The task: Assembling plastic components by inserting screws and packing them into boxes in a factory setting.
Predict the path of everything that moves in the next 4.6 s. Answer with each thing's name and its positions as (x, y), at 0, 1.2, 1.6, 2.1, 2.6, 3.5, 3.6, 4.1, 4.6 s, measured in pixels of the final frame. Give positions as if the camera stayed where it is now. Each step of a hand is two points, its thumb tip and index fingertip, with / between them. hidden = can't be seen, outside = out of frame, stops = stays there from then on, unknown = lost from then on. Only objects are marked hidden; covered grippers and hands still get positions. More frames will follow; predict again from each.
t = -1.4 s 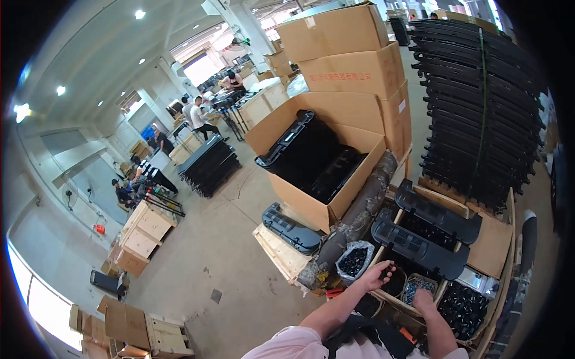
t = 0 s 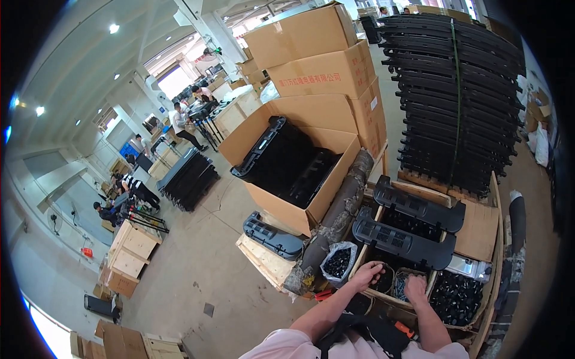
small black plastic clip: hidden (386, 279) (389, 279) (408, 274) (424, 263) stops
left hand: (382, 265)/(384, 264) (388, 280)/(390, 276) (387, 283)/(390, 278) (404, 280)/(405, 272) (420, 268)/(422, 259) (411, 265)/(415, 256) (405, 267)/(409, 258) (392, 275)/(393, 269) (390, 277)/(391, 271)
right hand: (407, 279)/(411, 281) (400, 276)/(396, 282) (396, 277)/(396, 284) (410, 278)/(412, 279) (427, 268)/(429, 267) (432, 270)/(430, 266) (429, 274)/(425, 270) (412, 262)/(404, 270) (399, 268)/(393, 271)

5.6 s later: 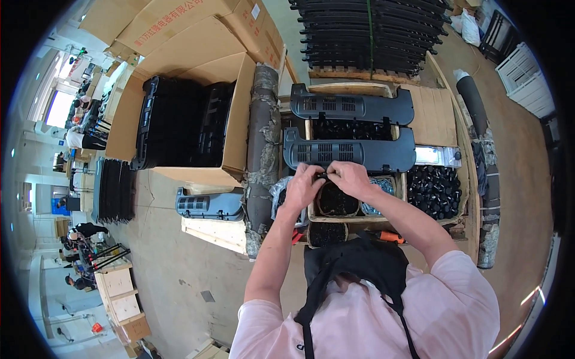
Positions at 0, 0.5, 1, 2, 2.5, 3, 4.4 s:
small black plastic clip: hidden hidden hidden (336, 176) (335, 152) (322, 118) (321, 116)
left hand: (322, 182)/(320, 171) (316, 175)/(316, 163) (303, 173)/(310, 172) (337, 182)/(336, 170) (337, 157)/(333, 147) (323, 125)/(322, 116) (343, 133)/(352, 138)
right hand: (331, 178)/(333, 174) (326, 169)/(328, 165) (340, 169)/(335, 170) (349, 175)/(347, 174) (344, 156)/(343, 154) (331, 121)/(332, 120) (357, 126)/(353, 118)

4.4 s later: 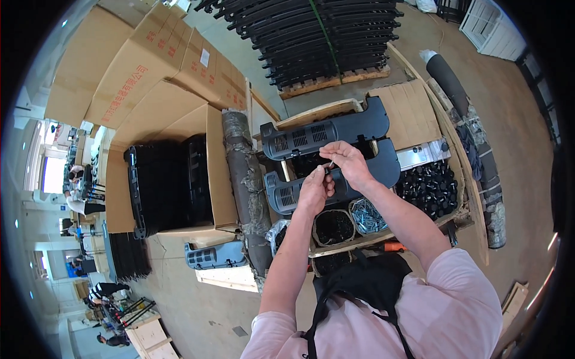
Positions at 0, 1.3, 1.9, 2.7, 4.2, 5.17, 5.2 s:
small black plastic clip: (327, 168) (359, 139) stops
left hand: (321, 166)/(331, 167) (359, 147)/(358, 136) (323, 150)/(321, 143) (323, 227)/(322, 222) (316, 209)/(318, 209) (318, 206)/(325, 202) (318, 205)/(326, 202)
right hand: (332, 155)/(326, 148) (367, 140)/(368, 138) (367, 162)/(368, 159) (334, 225)/(330, 220) (339, 223)/(338, 221) (324, 226)/(320, 220) (325, 227)/(321, 221)

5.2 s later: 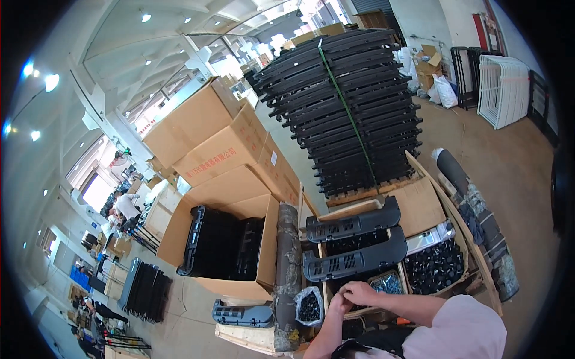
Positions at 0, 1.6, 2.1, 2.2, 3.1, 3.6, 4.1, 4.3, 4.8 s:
orange pneumatic screwdriver: (402, 321) hidden (403, 304) (386, 301) (387, 288) (405, 281) (429, 252) (427, 253) (413, 253)
left hand: (343, 288)/(350, 285) (350, 286)/(352, 293) (361, 284)/(364, 290) (362, 284)/(365, 290) (353, 284)/(359, 284) (363, 281)/(374, 281) (368, 293)/(373, 291) (375, 281)/(381, 286) (381, 267)/(378, 278)
right hand: (344, 296)/(341, 293) (415, 311)/(414, 317) (388, 307)/(390, 303) (372, 305)/(378, 296) (373, 296)/(381, 278) (392, 290)/(398, 272) (417, 258)/(421, 241) (414, 260)/(419, 244) (402, 260)/(405, 244)

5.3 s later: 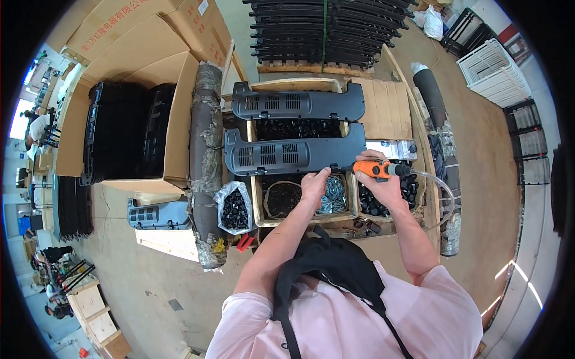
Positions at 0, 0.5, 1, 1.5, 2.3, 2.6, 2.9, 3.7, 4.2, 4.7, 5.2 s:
orange pneumatic screwdriver: (374, 169) (363, 165) (382, 173) (378, 178) (374, 182) (371, 183) (372, 183) (375, 182) (365, 168) (350, 162) (356, 161)
left hand: (329, 168)/(324, 179) (330, 167)/(325, 179) (323, 177)/(331, 178) (321, 180)/(328, 183) (323, 180)/(328, 186) (321, 177)/(327, 182) (321, 176)/(327, 178) (324, 176)/(332, 176) (312, 165)/(322, 174) (313, 163)/(320, 173) (309, 170)/(317, 175)
right hand: (359, 175)/(365, 155) (351, 174)/(352, 158) (366, 178)/(373, 156) (366, 184)/(372, 162) (361, 188)/(368, 166) (357, 189)/(364, 168) (357, 188)/(363, 167) (361, 187)/(368, 166) (351, 173)/(357, 153) (336, 171)/(338, 156) (340, 169)/(344, 145)

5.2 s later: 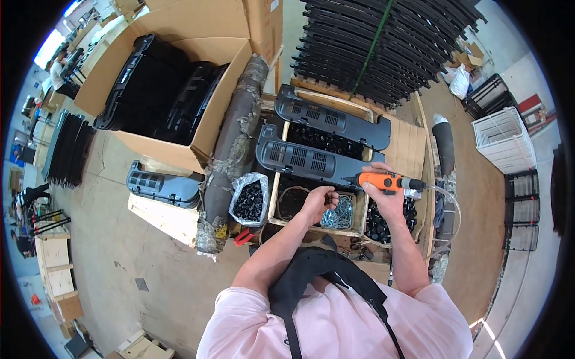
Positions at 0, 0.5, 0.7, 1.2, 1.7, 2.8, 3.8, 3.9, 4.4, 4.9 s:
orange pneumatic screwdriver: (380, 181) (367, 185) (363, 184) (352, 182) (348, 182) (315, 167) (338, 170) stops
left hand: (328, 183)/(333, 190) (314, 191)/(317, 194) (309, 190)/(312, 190) (302, 182)/(309, 185) (303, 181)/(312, 180) (290, 166)/(304, 178) (298, 183)/(303, 184) (296, 185)/(301, 184) (292, 179)/(298, 180) (294, 177)/(300, 179)
right hand: (365, 185)/(373, 165) (354, 189)/(361, 170) (350, 188)/(357, 169) (339, 187)/(345, 167) (334, 186)/(340, 168) (304, 175)/(304, 159) (324, 177)/(329, 156) stops

